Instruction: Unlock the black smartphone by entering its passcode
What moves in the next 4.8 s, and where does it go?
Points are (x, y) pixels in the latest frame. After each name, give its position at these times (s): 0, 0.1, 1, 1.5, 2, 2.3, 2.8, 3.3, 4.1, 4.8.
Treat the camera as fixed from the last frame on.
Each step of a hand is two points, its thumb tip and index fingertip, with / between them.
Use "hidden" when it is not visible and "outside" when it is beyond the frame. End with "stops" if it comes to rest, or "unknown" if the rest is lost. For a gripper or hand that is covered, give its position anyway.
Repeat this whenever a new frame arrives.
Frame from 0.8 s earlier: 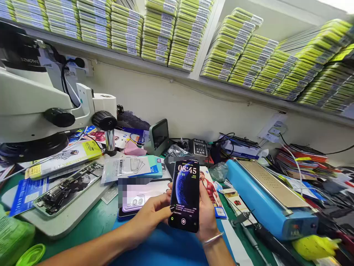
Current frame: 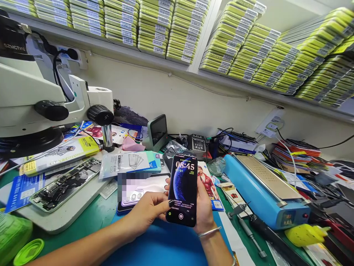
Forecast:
left hand: (179, 204)/(172, 213) (178, 204)/(173, 214) (177, 204)/(172, 214) (178, 207)/(171, 211) (175, 203)/(171, 210) (171, 203)/(168, 211) stops
right hand: (194, 173)/(174, 172) (194, 174)/(174, 172) (197, 172)/(175, 171) (195, 172)/(174, 172) (194, 172)/(174, 171) (191, 173)/(172, 173) (193, 173)/(173, 173) (192, 173)/(172, 173) (184, 189)/(171, 183) (187, 182)/(170, 179)

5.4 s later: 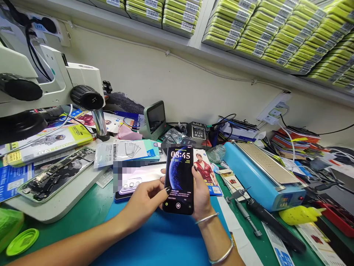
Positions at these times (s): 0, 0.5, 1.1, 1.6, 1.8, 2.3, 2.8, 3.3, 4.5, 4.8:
left hand: (170, 191)/(165, 202) (172, 201)/(167, 202) (169, 194)/(165, 201) (169, 199)/(167, 201) (171, 198)/(167, 200) (171, 200)/(168, 200) (171, 192)/(165, 201) (172, 196)/(165, 200) (172, 191)/(161, 199) (172, 191)/(159, 199)
right hand: (189, 167)/(170, 167) (194, 163)/(174, 160) (191, 167)/(172, 162) (193, 166)/(175, 160) (193, 166)/(175, 159) (192, 166)/(174, 159) (191, 166)/(169, 169) (191, 169)/(170, 170) (181, 179)/(168, 167) (182, 178)/(165, 169)

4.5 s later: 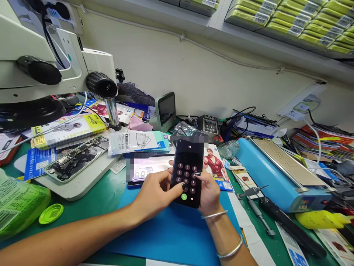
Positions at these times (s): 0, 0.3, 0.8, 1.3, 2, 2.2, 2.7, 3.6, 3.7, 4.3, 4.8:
left hand: (185, 183)/(173, 190) (184, 184)/(171, 190) (184, 192)/(178, 181) (182, 183)/(177, 187) (185, 191)/(178, 185) (183, 186)/(178, 186) (185, 193)/(178, 183) (188, 190)/(180, 186) (187, 193)/(181, 185) (186, 191)/(180, 188) (184, 188)/(178, 189)

